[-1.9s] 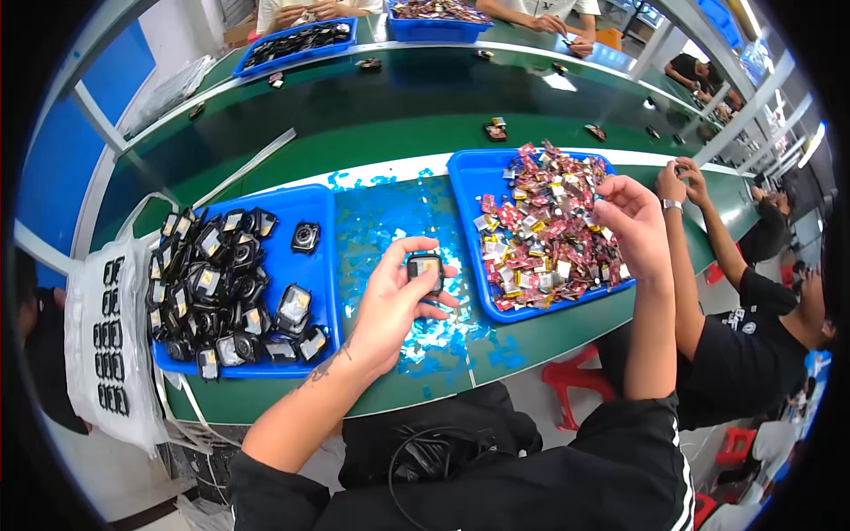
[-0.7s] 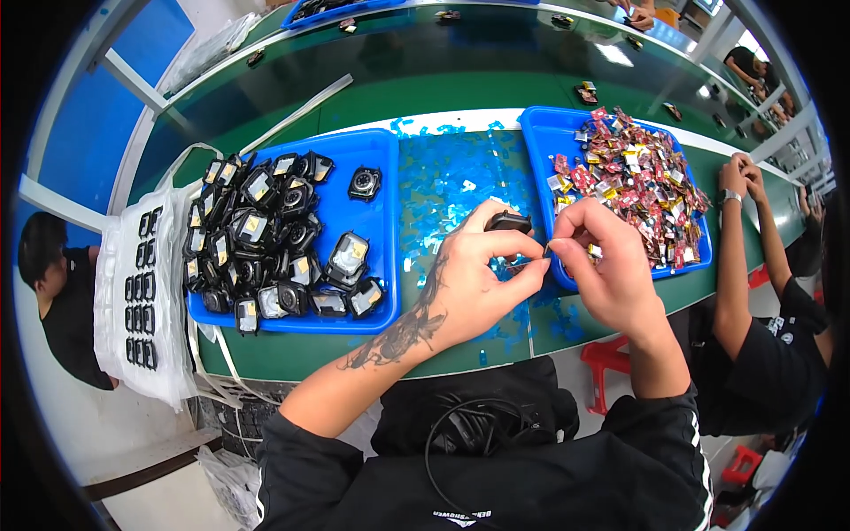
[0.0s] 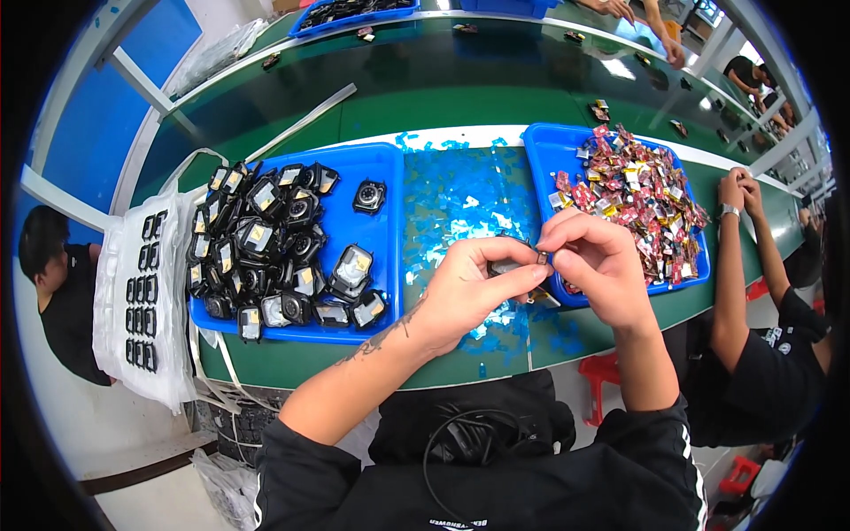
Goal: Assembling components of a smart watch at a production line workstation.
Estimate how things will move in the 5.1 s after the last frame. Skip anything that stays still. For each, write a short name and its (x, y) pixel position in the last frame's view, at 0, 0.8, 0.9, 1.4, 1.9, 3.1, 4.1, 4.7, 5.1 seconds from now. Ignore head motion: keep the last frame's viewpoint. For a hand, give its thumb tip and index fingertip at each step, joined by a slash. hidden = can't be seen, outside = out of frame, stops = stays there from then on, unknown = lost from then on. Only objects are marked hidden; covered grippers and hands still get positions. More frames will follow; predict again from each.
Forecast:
black smartwatch case: (505, 269) (527, 237) (533, 235) (532, 238) (544, 247) (543, 273) (532, 255) (472, 104) (499, 95)
red circuit board with battery: (541, 276) (534, 288) (538, 274) (534, 271) (541, 280) (557, 277) (524, 264) (466, 103) (496, 92)
left hand: (542, 273)/(547, 270) (515, 254)/(521, 206) (523, 258)/(534, 219) (528, 265)/(535, 225) (531, 277)/(541, 236) (539, 286)/(546, 283) (533, 278)/(536, 229) (545, 300)/(570, 287) (516, 303)/(489, 275)
right hand: (552, 258)/(538, 233) (539, 268)/(533, 250) (540, 257)/(540, 243) (541, 254)/(543, 245) (543, 259)/(558, 259) (566, 283)/(571, 269) (541, 269)/(558, 232) (475, 105)/(482, 86) (375, 219)/(381, 194)

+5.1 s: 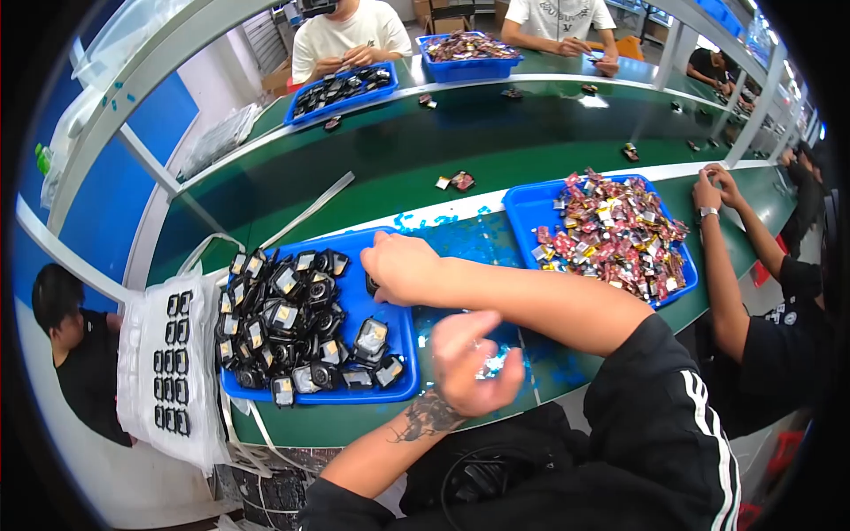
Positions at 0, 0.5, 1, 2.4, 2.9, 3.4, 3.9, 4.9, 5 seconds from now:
black smartwatch case: (373, 283) (445, 299) (460, 297) (478, 319) (481, 319) (462, 297) (487, 294) (505, 280) (506, 281)
red circuit board with battery: hidden hidden (567, 205) (518, 318) (516, 336) (534, 311) (508, 321) (512, 314) (512, 315)
left hand: (510, 349)/(477, 331) (419, 273)/(454, 272) (466, 284)/(473, 265) (516, 309)/(512, 306) (518, 310)/(519, 315) (475, 296)/(472, 262) (494, 295)/(490, 272) (502, 303)/(504, 274) (503, 303)/(504, 275)
right hand: (382, 295)/(385, 272) (516, 235)/(513, 212) (572, 196)/(571, 189) (526, 295)/(527, 292) (525, 304)/(514, 294) (533, 318)/(531, 306) (504, 319)/(505, 309) (517, 296)/(520, 288) (517, 296)/(519, 289)

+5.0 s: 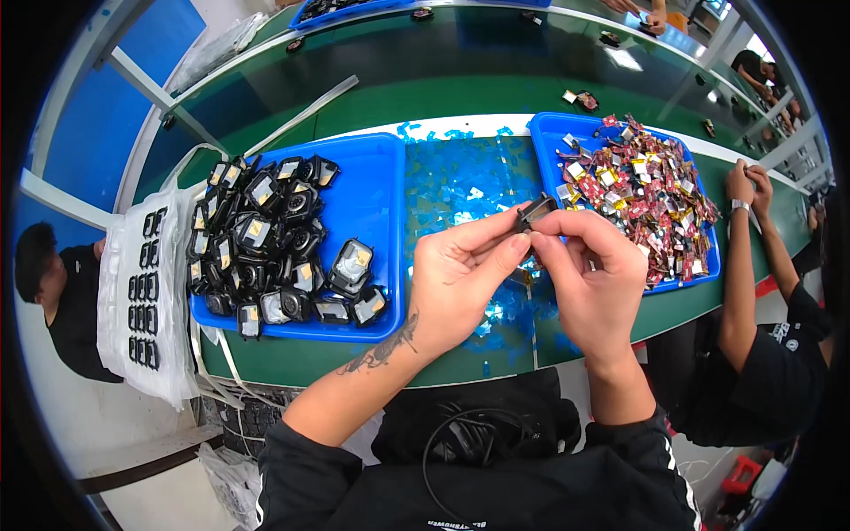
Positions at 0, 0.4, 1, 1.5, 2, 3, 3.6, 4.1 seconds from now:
black smartwatch case: (535, 214) (549, 232) (550, 229) (549, 258) (555, 247) (529, 244) (491, 91) (528, 89)
red circuit board with battery: (530, 259) (541, 279) (558, 270) (567, 278) (553, 263) (532, 259) (486, 88) (529, 85)
black smartwatch case: (352, 262) (352, 262) (352, 262) (352, 262) (352, 262) (352, 262) (352, 262) (370, 248)
left hand: (522, 242)/(527, 208) (529, 256)/(535, 220) (525, 263)/(554, 238) (526, 286)/(541, 269) (538, 275)/(549, 231) (530, 265)/(519, 209) (549, 305)/(577, 301) (510, 329)/(491, 343)
right hand: (539, 237)/(544, 228) (543, 242)/(577, 249) (571, 261)/(569, 246) (579, 283)/(581, 269) (560, 265)/(585, 235) (541, 258)/(557, 216) (499, 93)/(508, 77) (378, 234)/(390, 223)

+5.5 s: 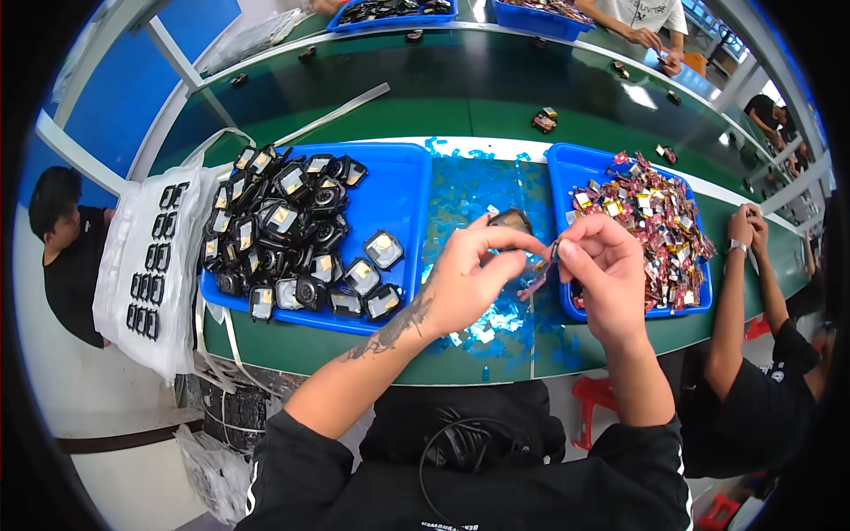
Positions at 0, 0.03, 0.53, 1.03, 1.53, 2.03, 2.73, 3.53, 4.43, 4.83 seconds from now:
black smartwatch case: (510, 224) (513, 229) (515, 243) (521, 252) (522, 251) (512, 244) (530, 250) (535, 242) (556, 238) (561, 241)
red circuit board with battery: (535, 283) (534, 281) (536, 288) (543, 293) (550, 277) (544, 269) (558, 281) (538, 276) stops
left hand: (519, 255)/(532, 254) (528, 263)/(536, 263) (539, 276)/(537, 275) (544, 287)/(542, 291) (545, 284)/(542, 275) (541, 272)/(541, 276) (545, 288)/(554, 286) (527, 254)/(533, 227) (529, 258)/(537, 219) (531, 268)/(543, 229)
right hand: (561, 249)/(562, 240) (561, 248)/(562, 241) (560, 257)/(564, 254) (560, 267)/(566, 259) (577, 258)/(579, 245) (559, 281)/(563, 279) (557, 287)/(564, 271) (544, 273)/(552, 260) (559, 272)/(565, 258) (551, 269)/(558, 257)

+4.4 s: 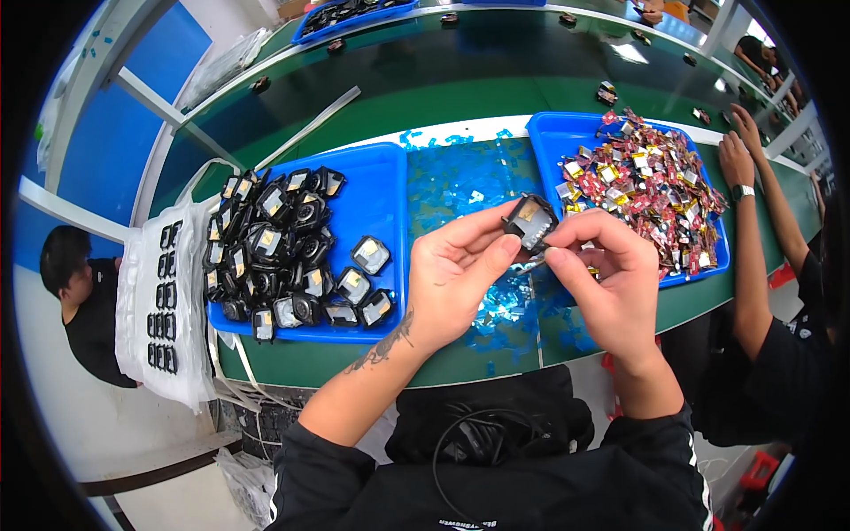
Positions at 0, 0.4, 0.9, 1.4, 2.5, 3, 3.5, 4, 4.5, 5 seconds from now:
black smartwatch case: (530, 222) (537, 224) (539, 229) (547, 247) (537, 234) (544, 256) (543, 245) (509, 222) (486, 97) (509, 89)
red circuit board with battery: (535, 262) (534, 261) (534, 276) (541, 276) (555, 265) (559, 268) (542, 254) (496, 230) (481, 96) (506, 87)
left hand: (514, 244)/(519, 199) (519, 254)/(527, 209) (523, 260)/(530, 214) (523, 266)/(533, 220) (529, 273)/(543, 245) (537, 273)/(541, 263) (537, 270)/(538, 215) (518, 248)/(502, 195) (559, 312)/(581, 324) (512, 311)/(461, 344)
right hand: (549, 255)/(554, 239) (541, 251)/(546, 238) (544, 253)/(551, 241) (542, 263)/(580, 247) (567, 251)/(562, 240) (570, 272)/(569, 262) (555, 263)/(577, 244) (527, 240)/(534, 196) (491, 109)/(504, 92) (389, 247)/(381, 236)

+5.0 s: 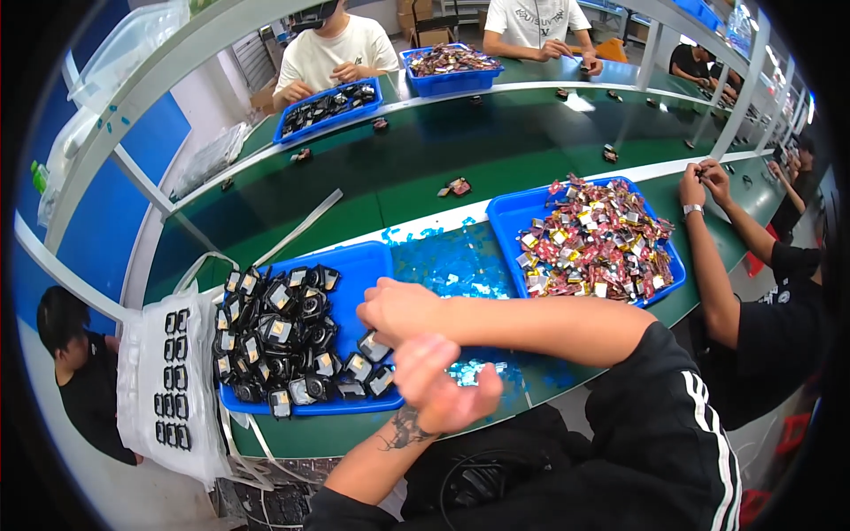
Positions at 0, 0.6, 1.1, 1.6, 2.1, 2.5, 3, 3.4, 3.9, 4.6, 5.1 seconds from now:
black smartwatch case: (377, 327) (425, 289) (441, 296) (455, 304) (442, 296) (445, 294) (454, 289) (476, 286) (479, 288) (475, 291) (494, 322)
red circuit board with battery: hidden hidden (541, 242) (501, 311) (492, 298) (524, 287) (482, 305) (494, 323) (493, 324) (491, 321) (516, 343)
left hand: (490, 361)/(453, 385) (427, 275)/(454, 282) (471, 296)/(470, 264) (498, 322)/(495, 313) (485, 308)/(484, 306) (458, 300)/(456, 258) (460, 296)/(456, 269) (480, 306)/(482, 268) (483, 309)/(485, 271) (473, 302)/(474, 262) (497, 354)/(506, 337)
right hand: (382, 330)/(374, 321) (514, 223)/(520, 216) (537, 238)/(545, 233) (496, 302)/(504, 296) (511, 303)/(492, 287) (529, 292)/(525, 278) (488, 304)/(481, 290) (494, 302)/(495, 294) (492, 298)/(494, 291) (496, 337)/(503, 315) (525, 338)/(525, 338)

